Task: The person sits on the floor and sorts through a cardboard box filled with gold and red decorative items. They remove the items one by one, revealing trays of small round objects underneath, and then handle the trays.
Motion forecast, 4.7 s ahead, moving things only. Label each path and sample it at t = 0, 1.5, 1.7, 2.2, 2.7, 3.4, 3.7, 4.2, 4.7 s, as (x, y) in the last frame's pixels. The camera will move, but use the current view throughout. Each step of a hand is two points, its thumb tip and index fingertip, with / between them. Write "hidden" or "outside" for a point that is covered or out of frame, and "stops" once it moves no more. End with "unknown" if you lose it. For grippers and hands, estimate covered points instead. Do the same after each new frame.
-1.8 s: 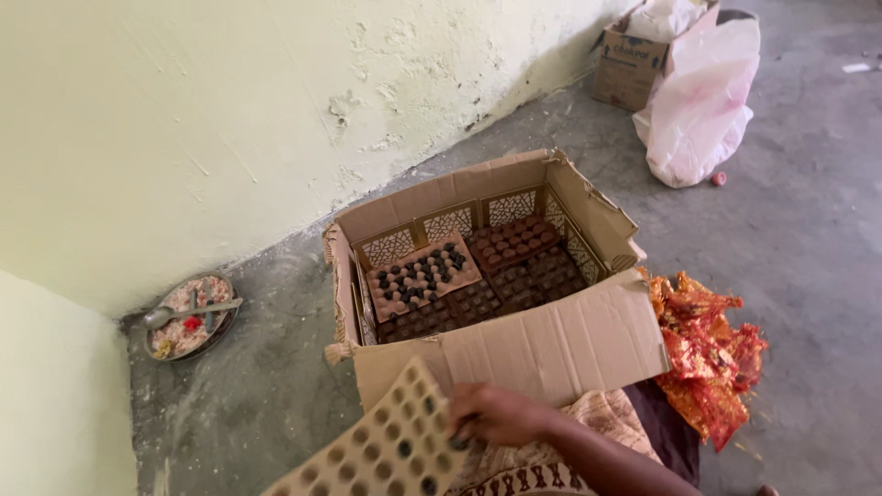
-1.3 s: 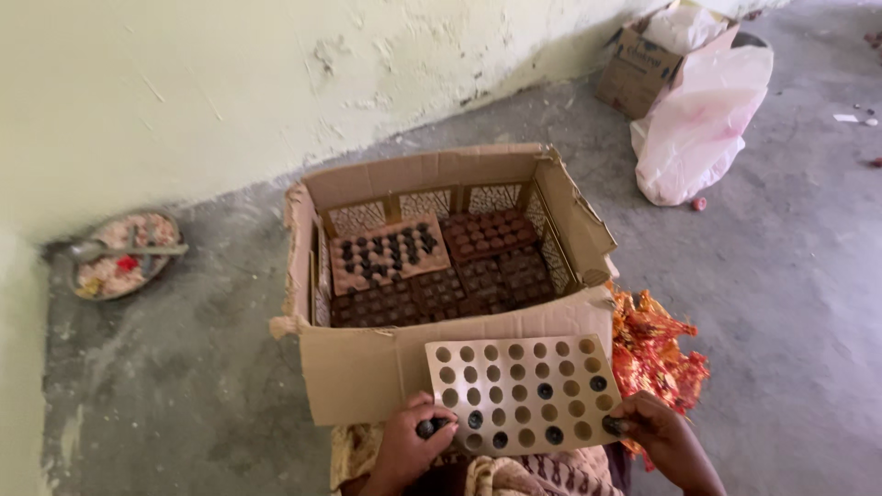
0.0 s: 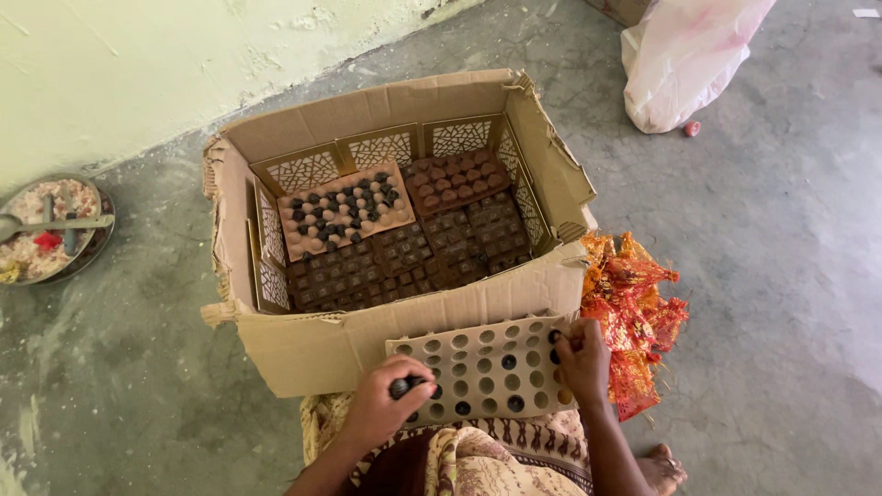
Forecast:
handful of small dark round pieces: (405, 387) (458, 405) (455, 406) (454, 404) (454, 397) (464, 404) (455, 406) stops
left hand: (429, 388)/(429, 384) (463, 369)/(478, 380) (462, 369)/(473, 378) (462, 372)/(472, 379) (435, 354)/(476, 372) (458, 369)/(484, 385) (458, 375)/(473, 374) (454, 375)/(468, 375) (450, 370)/(478, 374)
right hand: (560, 336)/(570, 332) (561, 333)/(564, 326) (558, 331)/(565, 324) (552, 327)/(564, 319) (482, 387)/(474, 362) (486, 386)/(477, 376) (567, 355)/(566, 344) (550, 370)/(560, 352) (488, 401)/(473, 378)

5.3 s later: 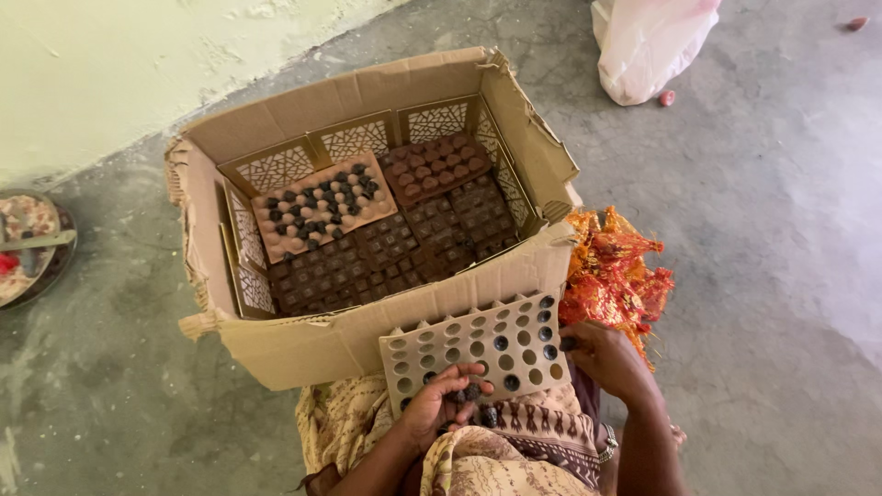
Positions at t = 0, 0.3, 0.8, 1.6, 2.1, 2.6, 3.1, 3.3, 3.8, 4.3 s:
small dark round piece: (568, 343) (552, 357) stops
right hand: (573, 359)/(564, 335) (555, 372)/(551, 355) (495, 382)/(483, 361) (467, 407)/(473, 390) (553, 350)/(565, 324) (549, 368)/(553, 327) (549, 351)/(553, 325) (547, 354)/(553, 329) (552, 307)/(545, 309) (559, 309)/(553, 311)

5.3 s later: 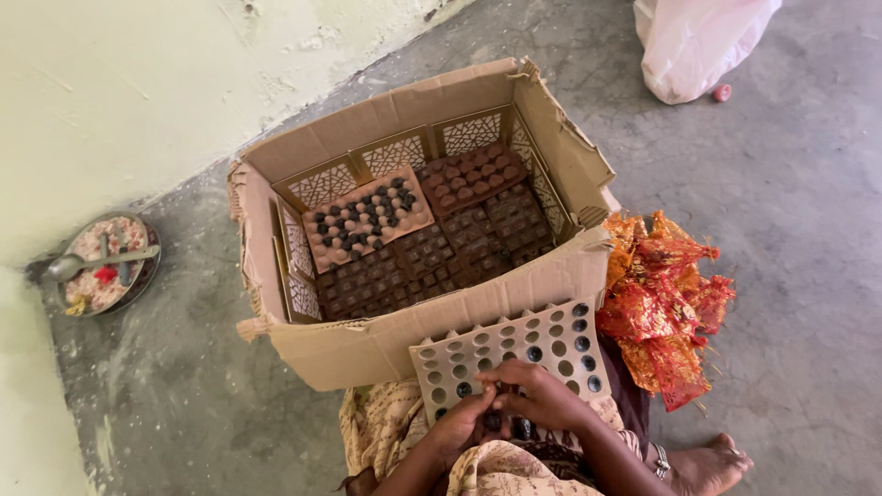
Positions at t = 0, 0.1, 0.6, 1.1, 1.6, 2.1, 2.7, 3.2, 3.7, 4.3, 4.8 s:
handful of small dark round pieces: (492, 417) (488, 411) (481, 409) (483, 409) (482, 407) (485, 406) (480, 407) (476, 407) (479, 404) (489, 403) hidden
small dark round piece: hidden (502, 377) (568, 321) (557, 322) (556, 320) stops
small dark round piece: hidden hidden hidden hidden hidden hidden (494, 384) (545, 347) (555, 328) stops
left hand: (487, 383)/(505, 407) (480, 379)/(503, 399) (477, 389)/(489, 391) (478, 390)/(489, 387) (478, 389)/(488, 385) (479, 388)/(498, 380) (479, 388)/(499, 366) (478, 388)/(492, 367) (480, 387)/(492, 371) (474, 374)/(497, 368) (473, 375)/(491, 361)
right hand: (496, 403)/(478, 378) (507, 387)/(502, 370) (571, 332)/(571, 313) (561, 318)/(565, 315) (551, 325)/(563, 315) (555, 321)/(562, 303) (502, 381)/(492, 366) (543, 356)/(542, 351) (557, 340)/(558, 332) (540, 358)/(531, 347) (511, 400)/(491, 386)

